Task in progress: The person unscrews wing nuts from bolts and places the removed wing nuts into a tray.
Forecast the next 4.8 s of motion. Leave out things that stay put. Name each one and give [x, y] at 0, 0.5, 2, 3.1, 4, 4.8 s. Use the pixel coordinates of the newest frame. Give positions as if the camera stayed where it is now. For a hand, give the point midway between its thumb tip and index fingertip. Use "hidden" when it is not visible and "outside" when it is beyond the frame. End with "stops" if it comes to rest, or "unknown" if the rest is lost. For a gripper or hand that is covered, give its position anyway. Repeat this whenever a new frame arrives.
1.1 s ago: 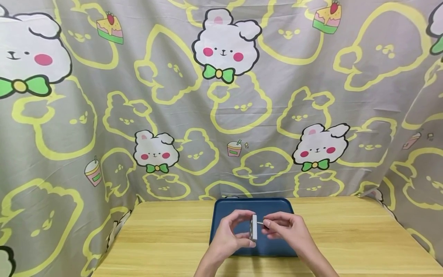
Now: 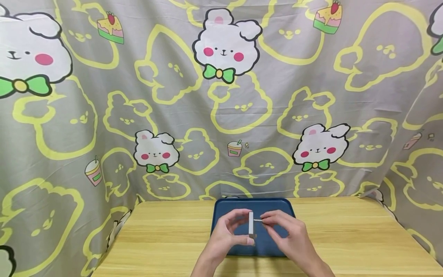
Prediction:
right hand: [262, 227] [262, 224] [264, 224] [268, 215] [266, 224] [263, 227]

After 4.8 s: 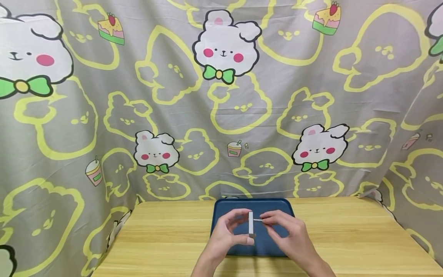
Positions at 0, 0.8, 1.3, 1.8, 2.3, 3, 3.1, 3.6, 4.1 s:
right hand: [262, 227] [266, 217] [265, 222] [266, 224] [263, 226] [263, 228] [261, 227] [267, 218] [265, 222]

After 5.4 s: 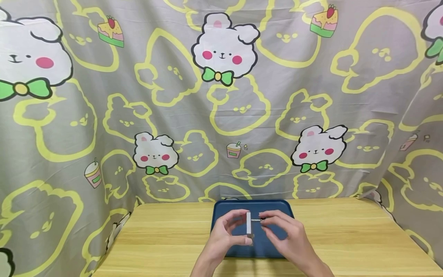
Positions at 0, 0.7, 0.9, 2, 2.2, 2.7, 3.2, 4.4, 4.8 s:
right hand: [261, 229] [266, 221] [266, 223] [263, 227] [262, 228] [263, 228] [265, 219] [263, 227] [263, 229]

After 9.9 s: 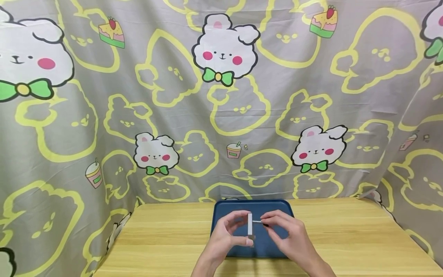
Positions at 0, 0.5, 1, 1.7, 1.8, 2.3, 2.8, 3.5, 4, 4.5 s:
right hand: [262, 228] [262, 226] [267, 219] [266, 225] [266, 225] [264, 225] [262, 228] [265, 221] [264, 224] [264, 224]

